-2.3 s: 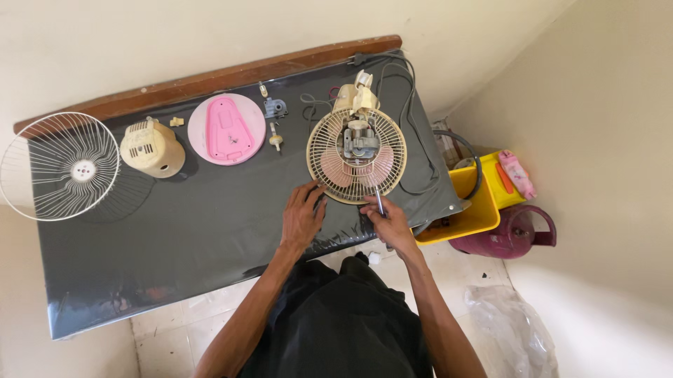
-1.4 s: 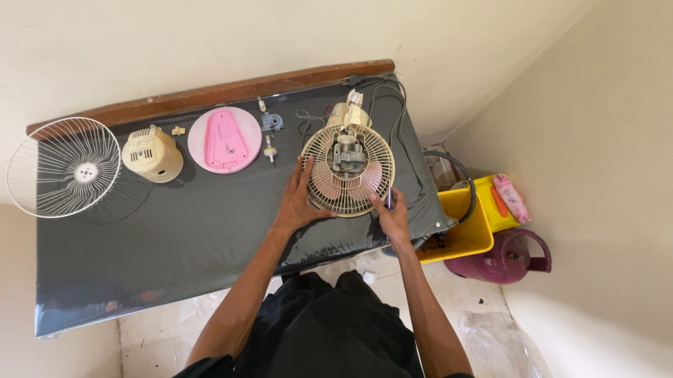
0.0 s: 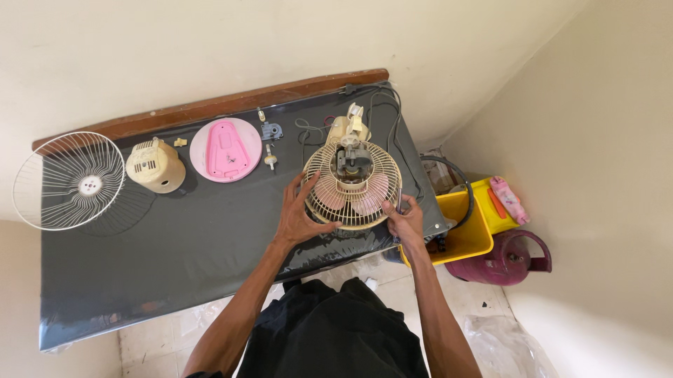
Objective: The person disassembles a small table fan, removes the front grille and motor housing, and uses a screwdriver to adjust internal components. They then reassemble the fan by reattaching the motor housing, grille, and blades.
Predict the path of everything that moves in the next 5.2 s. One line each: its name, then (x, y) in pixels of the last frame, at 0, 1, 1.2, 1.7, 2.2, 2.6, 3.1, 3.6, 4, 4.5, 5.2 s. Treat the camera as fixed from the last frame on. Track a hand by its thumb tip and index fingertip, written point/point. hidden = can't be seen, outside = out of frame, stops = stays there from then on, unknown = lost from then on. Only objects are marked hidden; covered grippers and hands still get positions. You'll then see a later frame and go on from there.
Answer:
fan head with rear grille, motor and pink blades: (352, 183) (357, 165) (356, 165) (357, 159) (351, 170) (348, 173) (344, 157) (341, 134) (344, 117) (349, 104) (361, 104)
screwdriver with purple handle: (401, 209) (403, 201) (401, 200) (399, 197) (394, 211) (393, 210) (389, 205) (392, 187) (397, 170) (403, 147) (427, 131)
left hand: (339, 228)/(318, 174) (344, 201)/(321, 148) (341, 197)/(320, 144) (340, 190)/(318, 140) (336, 204)/(317, 150) (331, 195)/(309, 148) (322, 177)/(301, 123) (318, 130)/(299, 104) (318, 109)/(304, 96) (324, 75)/(303, 86) (324, 66)/(310, 80)
right hand: (383, 202)/(393, 199) (396, 177)/(396, 183) (396, 177)/(392, 181) (397, 171)/(391, 176) (392, 186)/(388, 192) (388, 193)/(384, 201) (393, 175)/(383, 184) (394, 158)/(380, 161) (403, 135)/(393, 135) (415, 104)/(406, 111) (413, 119)/(412, 125)

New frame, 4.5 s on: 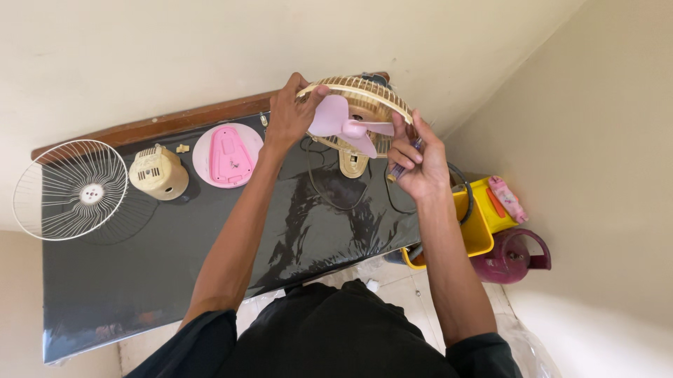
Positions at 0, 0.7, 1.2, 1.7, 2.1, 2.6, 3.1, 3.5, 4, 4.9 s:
fan head with rear grille, motor and pink blades: (354, 113) (366, 112) (369, 105) (367, 101) (367, 106) (376, 134) (343, 187) (340, 205) (334, 208) (332, 208)
screwdriver with purple handle: (410, 155) (433, 138) (433, 124) (429, 130) (430, 129) (431, 165) (394, 227) (388, 224) (382, 219) (390, 190)
left hand: (329, 85)/(307, 96) (329, 75)/(314, 89) (325, 66)/(317, 77) (327, 59)/(317, 67) (317, 74)/(319, 72) (307, 100)/(331, 104) (294, 155)/(304, 138) (314, 175)/(296, 169) (316, 188)/(299, 171) (351, 219)/(327, 187)
right hand: (421, 112)/(412, 119) (419, 127)/(417, 132) (423, 113)/(421, 127) (419, 119)/(419, 131) (420, 118)/(419, 128) (421, 156)/(420, 144) (378, 216)/(393, 194) (369, 230)/(388, 207) (377, 247)/(375, 215) (385, 192)/(386, 167)

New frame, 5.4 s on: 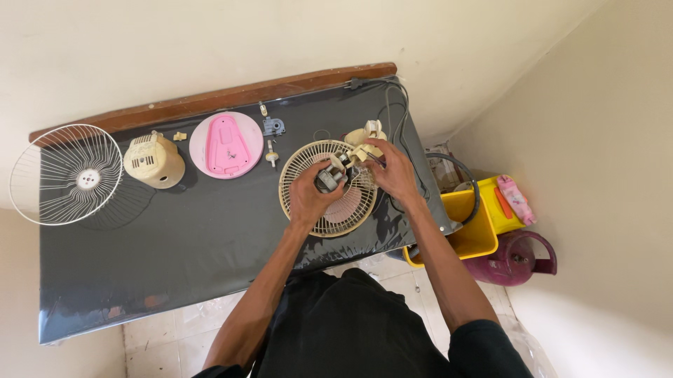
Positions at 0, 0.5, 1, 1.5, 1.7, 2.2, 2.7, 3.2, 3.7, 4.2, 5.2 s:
screwdriver with purple handle: (375, 160) (375, 159) (377, 166) (375, 173) (374, 174) (373, 174) hidden hidden hidden hidden (358, 175)
left hand: (342, 183)/(329, 162) (335, 187)/(327, 161) (341, 194)/(328, 161) (343, 194)/(328, 167) (343, 195)/(326, 170) (348, 195)/(330, 170) (348, 196)/(329, 171) (346, 197)/(329, 171) stops
right hand: (364, 163)/(367, 140) (374, 162)/(371, 151) (376, 167)/(372, 153) (364, 174)/(366, 146) (363, 175)/(365, 151) (362, 171)/(359, 156) (376, 172)/(358, 160) (374, 173)/(360, 158) (374, 178)/(360, 162) (376, 178)/(359, 161) (344, 173)/(350, 158)

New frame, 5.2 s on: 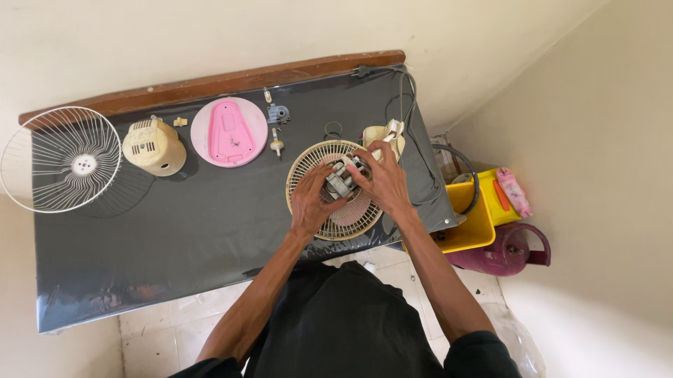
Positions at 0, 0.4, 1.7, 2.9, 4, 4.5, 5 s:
left hand: (348, 197)/(333, 169) (347, 198)/(333, 168) (345, 197)/(332, 169) (345, 200)/(331, 170) (348, 203)/(333, 175) (347, 205)/(335, 178) (351, 211)/(331, 174)
right hand: (348, 169)/(355, 153) (356, 169)/(365, 146) (357, 181)/(350, 155) (362, 182)/(355, 158) (361, 175)/(353, 153) (364, 180)/(356, 158) (353, 173)/(344, 150)

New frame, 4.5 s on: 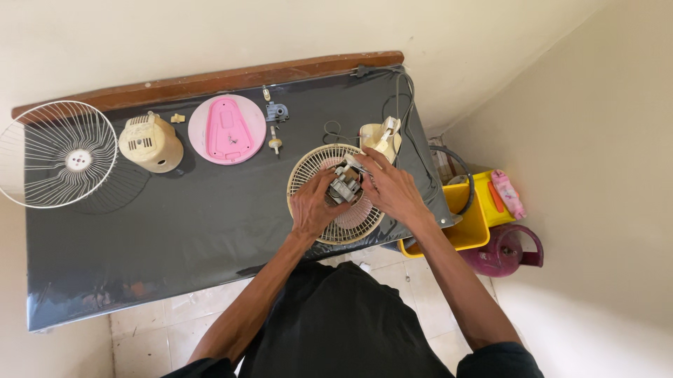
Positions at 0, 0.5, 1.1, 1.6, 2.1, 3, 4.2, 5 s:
fan head with rear grille, motor and pink blades: (336, 193) (337, 193) (341, 193) (339, 192) (340, 190) (344, 198) (341, 204) (341, 209)
screwdriver with purple handle: (360, 171) (359, 169) (373, 167) (377, 167) (375, 164) (392, 215) (387, 161) (409, 149)
small grey motor bracket: (351, 160) (338, 156) (351, 145) (330, 138) (335, 137) (361, 149) stops
left hand: (347, 203)/(335, 175) (352, 209)/(332, 172) (330, 157)/(331, 142) (335, 152)/(324, 136) (334, 153)/(323, 134) (317, 174)/(306, 162) (364, 212)/(343, 183) (359, 220)/(344, 192)
right hand: (365, 178)/(357, 156) (354, 171)/(346, 147) (369, 169)/(362, 148) (376, 169)/(369, 143) (373, 171)/(368, 148) (383, 208)/(392, 192) (373, 157)/(373, 161) (393, 139)/(398, 145)

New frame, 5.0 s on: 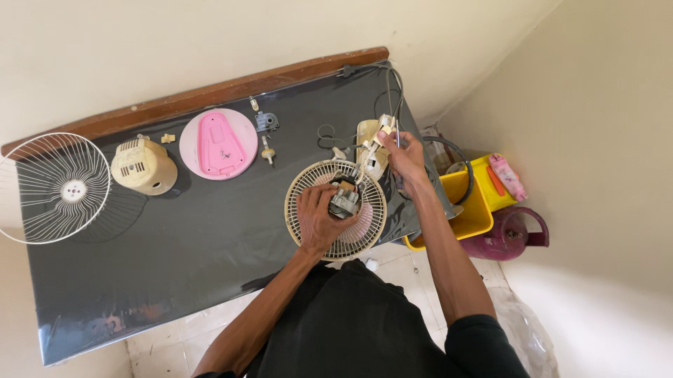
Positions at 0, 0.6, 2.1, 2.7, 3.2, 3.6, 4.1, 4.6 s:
fan head with rear grille, motor and pink blades: (336, 209) (335, 212) (357, 211) (357, 214) (354, 214) stops
screwdriver with purple handle: (399, 142) (396, 143) (413, 202) (411, 209) (398, 192) (409, 222) (403, 218) (405, 205)
cream fan stand with neck: (374, 144) (371, 143) (379, 127) stops
small grey motor bracket: (339, 153) (339, 153) (339, 153) (345, 142) (346, 126) (359, 131) (346, 133) (318, 146)
left hand: (355, 218)/(337, 192) (356, 218)/(336, 195) (334, 175)/(330, 167) (356, 155)/(354, 148) (363, 149)/(364, 141) (356, 146)/(357, 148) (338, 149)/(338, 150) (327, 152)/(326, 150)
right hand: (381, 134)/(388, 139) (380, 133)/(388, 141) (398, 200)/(403, 196) (412, 219)/(405, 202) (394, 196)/(394, 180) (394, 216)/(408, 212) (392, 210)/(400, 205) (392, 199)/(399, 195)

